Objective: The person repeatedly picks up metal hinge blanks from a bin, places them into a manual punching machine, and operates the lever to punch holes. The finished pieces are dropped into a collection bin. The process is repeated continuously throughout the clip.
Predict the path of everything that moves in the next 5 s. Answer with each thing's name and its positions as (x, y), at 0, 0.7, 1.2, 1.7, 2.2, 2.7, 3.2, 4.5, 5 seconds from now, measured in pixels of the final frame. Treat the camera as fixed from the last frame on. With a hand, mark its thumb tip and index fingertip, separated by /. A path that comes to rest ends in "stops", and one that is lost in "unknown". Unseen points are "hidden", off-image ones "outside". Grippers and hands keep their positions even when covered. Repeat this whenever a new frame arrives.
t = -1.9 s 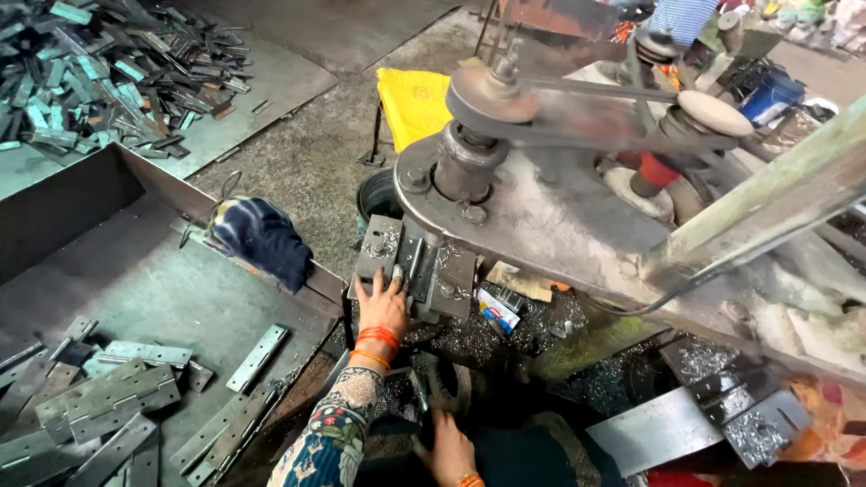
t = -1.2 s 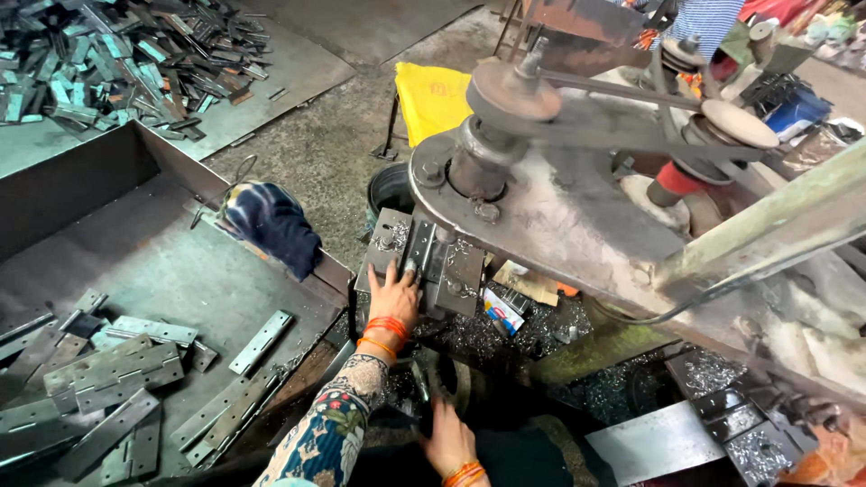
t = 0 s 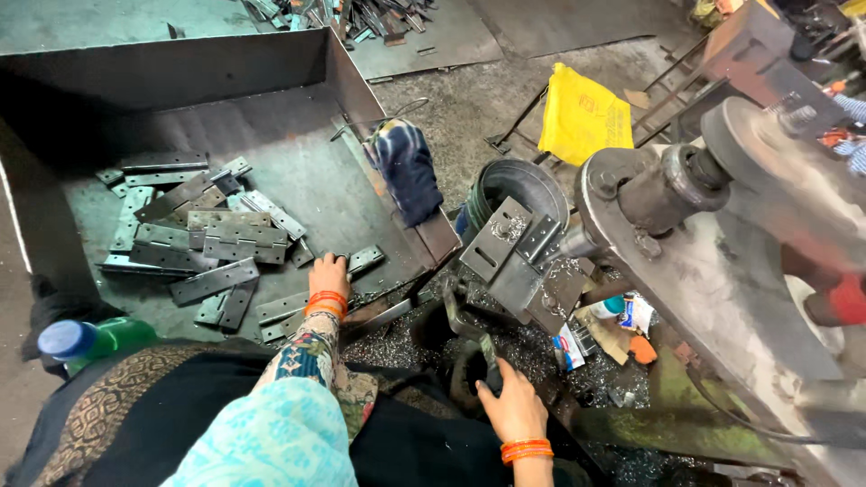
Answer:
bent metal machine lever: (490, 358) (488, 353) (490, 358) (487, 358) (499, 349) (496, 353) (489, 374) (485, 351) (471, 379)
steel hinge with holes: (352, 265) (358, 266) (338, 241) (426, 259) (538, 282) (539, 278) (546, 267) (545, 252) (546, 250)
left hand: (347, 276)/(343, 260) (344, 280)/(349, 258) (345, 247)/(336, 229) (369, 239)/(355, 227) (494, 316)/(506, 283) (500, 315)/(515, 303) (500, 301)/(502, 291) (507, 279)/(508, 269) (515, 268)/(517, 256)
right hand: (478, 382)/(501, 356) (476, 382)/(498, 356) (472, 400)/(492, 371) (468, 396)/(488, 369) (483, 390)/(503, 365) (483, 396)/(503, 375) (467, 419)/(499, 382) (472, 401)/(493, 372) (455, 414)/(482, 386)

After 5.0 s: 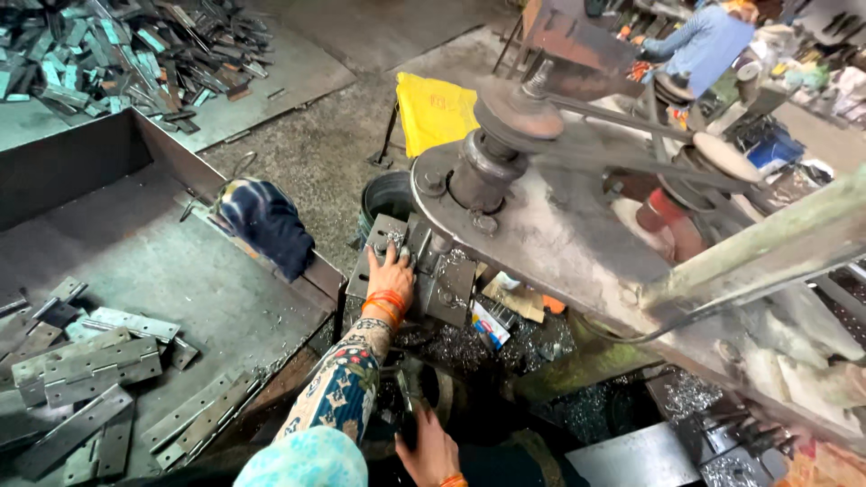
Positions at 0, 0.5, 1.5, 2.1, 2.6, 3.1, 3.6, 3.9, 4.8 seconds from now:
bent metal machine lever: (405, 392) (408, 364) (404, 362) (408, 389) (403, 389) (403, 385) (405, 380) (409, 386) (408, 359)
steel hinge with holes: (424, 248) (413, 291) (402, 294) (412, 276) (413, 263) (413, 247) (417, 243) (418, 233) (416, 231)
steel hinge with holes: (206, 422) (206, 422) (206, 422) (206, 422) (206, 422) (206, 422) (206, 422) (206, 422) (223, 394)
left hand: (411, 272)/(411, 260) (386, 328)/(387, 315) (392, 306)/(381, 277) (398, 311)/(401, 295) (403, 297)/(403, 283) (411, 282)/(411, 272) (412, 278)/(409, 271) (413, 273)/(409, 268) (248, 354)/(246, 358)
right hand: (399, 433)/(418, 394) (404, 403)/(419, 364) (421, 331)/(420, 309) (396, 445)/(422, 395) (398, 433)/(420, 387) (394, 430)/(415, 382) (404, 412)/(420, 374) (397, 428)/(420, 386) (405, 392)/(421, 356)

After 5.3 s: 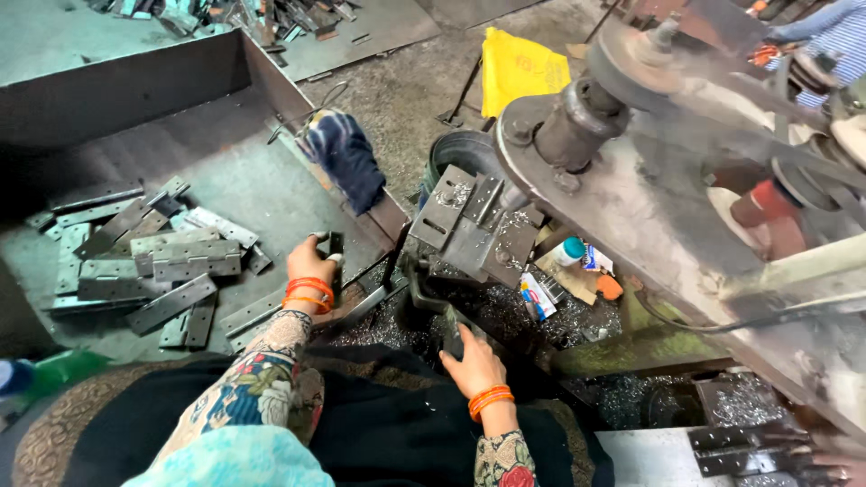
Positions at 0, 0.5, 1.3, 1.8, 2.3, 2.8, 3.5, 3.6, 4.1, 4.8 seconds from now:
bent metal machine lever: (451, 322) (453, 328) (447, 324) (444, 329) (445, 345) (435, 350) (444, 336) (441, 345) (439, 340) (449, 334)
steel hinge with holes: (327, 249) (467, 245) (475, 213) (472, 217) (475, 219) (473, 212) (484, 197) (480, 209) (483, 194) (469, 264)
left hand: (340, 258)/(328, 236) (457, 291)/(461, 267) (458, 260)/(455, 253) (459, 252)/(455, 245) (463, 251)/(460, 245) (462, 252)/(461, 246) (469, 235)/(467, 229) (468, 235)/(466, 228) (470, 232)/(469, 226) (435, 298)/(435, 285)
right hand: (442, 355)/(462, 324) (441, 361)/(461, 329) (445, 361)/(463, 334) (441, 357)/(462, 326) (433, 379)/(456, 339) (419, 385)/(448, 349) (428, 378)/(452, 341) (432, 374)/(455, 336) (420, 388)/(447, 349) (440, 365)/(459, 331)

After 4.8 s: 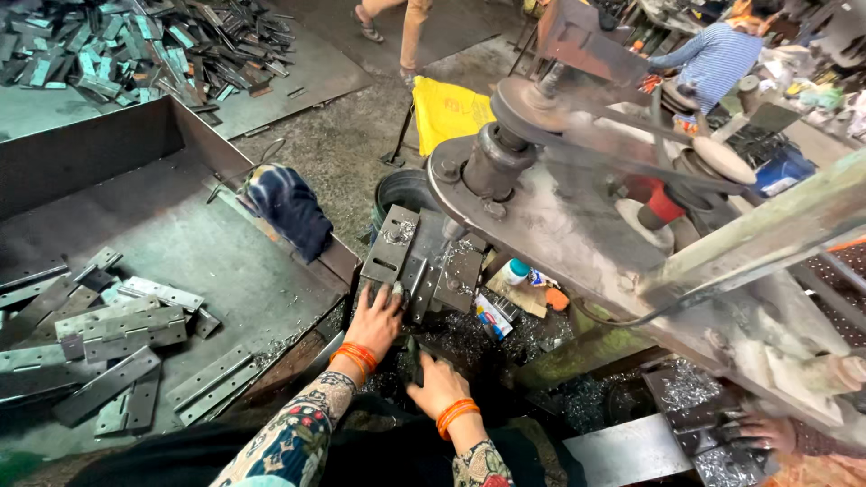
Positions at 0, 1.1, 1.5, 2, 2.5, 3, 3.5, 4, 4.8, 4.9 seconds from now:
bent metal machine lever: (414, 356) (413, 352) (411, 369) (411, 354) (410, 362) (415, 369) (404, 378) (411, 349) stops
steel hinge with holes: (417, 284) (420, 275) (419, 269) (421, 256) (424, 250) (426, 236) (431, 232) stops
steel hinge with holes: (214, 386) (214, 386) (214, 386) (214, 386) (214, 386) (214, 386) (214, 386) (222, 350) (231, 337) (233, 307)
left hand: (396, 323)/(395, 311) (407, 311)/(399, 290) (396, 301)/(404, 288) (408, 290)/(406, 280) (412, 278)/(411, 270) (418, 276)/(418, 268) (418, 266)/(416, 259) (266, 319)/(266, 306) (232, 330)/(239, 305) (239, 314)/(248, 285)
right hand: (409, 387)/(423, 352) (420, 324)/(418, 301) (404, 408)/(428, 367) (411, 394)/(429, 353) (410, 398)/(427, 357) (407, 410)/(426, 368) (390, 418)/(414, 378) (411, 381)/(425, 346) stops

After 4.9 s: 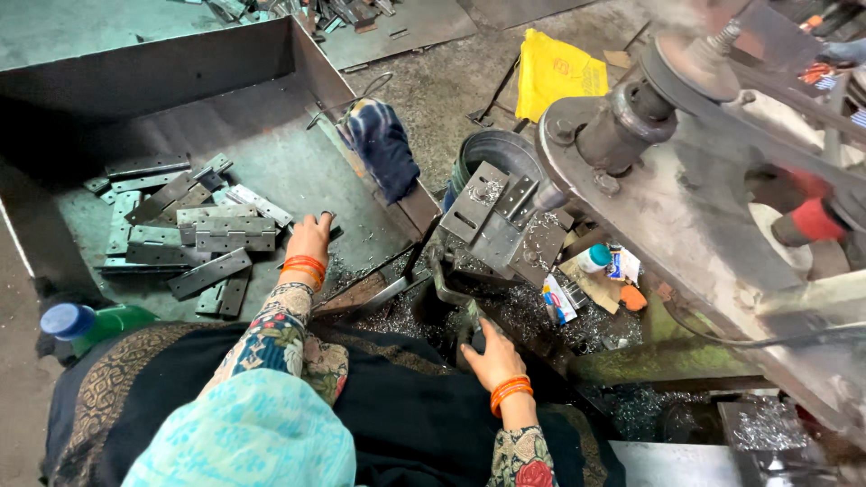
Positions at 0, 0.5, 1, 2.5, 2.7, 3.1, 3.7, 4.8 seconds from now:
bent metal machine lever: (474, 315) (473, 322) (477, 320) (470, 327) (469, 325) (472, 335) (472, 334) (484, 321)
steel hinge with holes: (321, 237) (509, 250) (507, 258) (503, 207) (504, 203) (507, 199) (515, 185) (465, 232)
left hand: (318, 245)/(330, 219) (481, 223)/(488, 200) (469, 282)/(475, 260) (488, 243)/(493, 230) (492, 239)/(498, 229) (495, 248)/(495, 236) (497, 230)/(500, 217) (478, 262)/(483, 247)
right hand: (463, 348)/(484, 318) (464, 351)/(482, 319) (467, 352)/(486, 319) (464, 355)/(488, 327) (463, 359)/(486, 329) (458, 361)/(484, 334) (457, 368)/(480, 337) (497, 319)/(524, 296)

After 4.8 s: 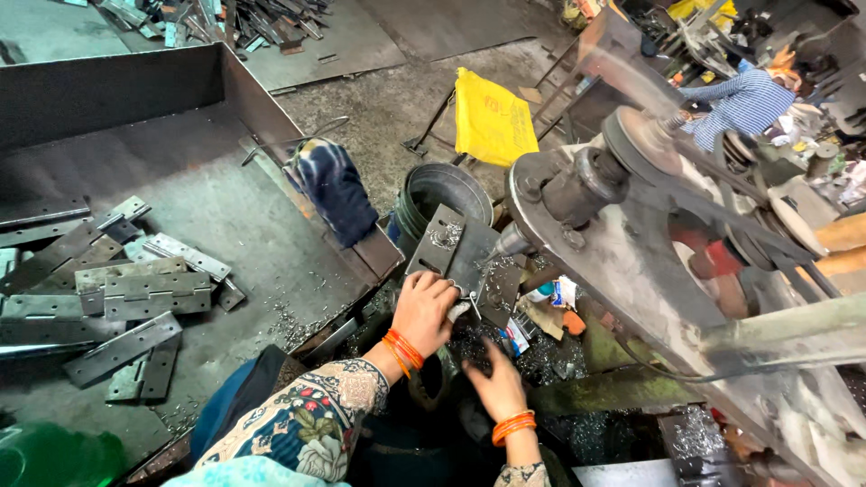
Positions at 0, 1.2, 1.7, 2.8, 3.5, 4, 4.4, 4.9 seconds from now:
bent metal machine lever: (451, 368) (441, 388) (444, 371) (448, 375) (442, 378) (432, 395) (454, 373) (450, 368)
steel hinge with holes: (463, 300) (462, 285) (463, 280) (470, 264) (471, 254) (472, 245) stops
left hand: (450, 314)/(455, 298) (440, 308)/(444, 295) (438, 313)/(443, 297) (451, 304)/(450, 290) (455, 296)/(450, 286) (462, 277)/(458, 267) (382, 266)/(374, 240) (165, 344)/(150, 319)
right hand: (465, 365)/(487, 339) (426, 440)/(451, 391) (435, 421)/(457, 381) (436, 417)/(457, 377) (433, 418)/(453, 380) (419, 435)/(441, 398) (449, 410)/(463, 374) (447, 400)/(460, 366)

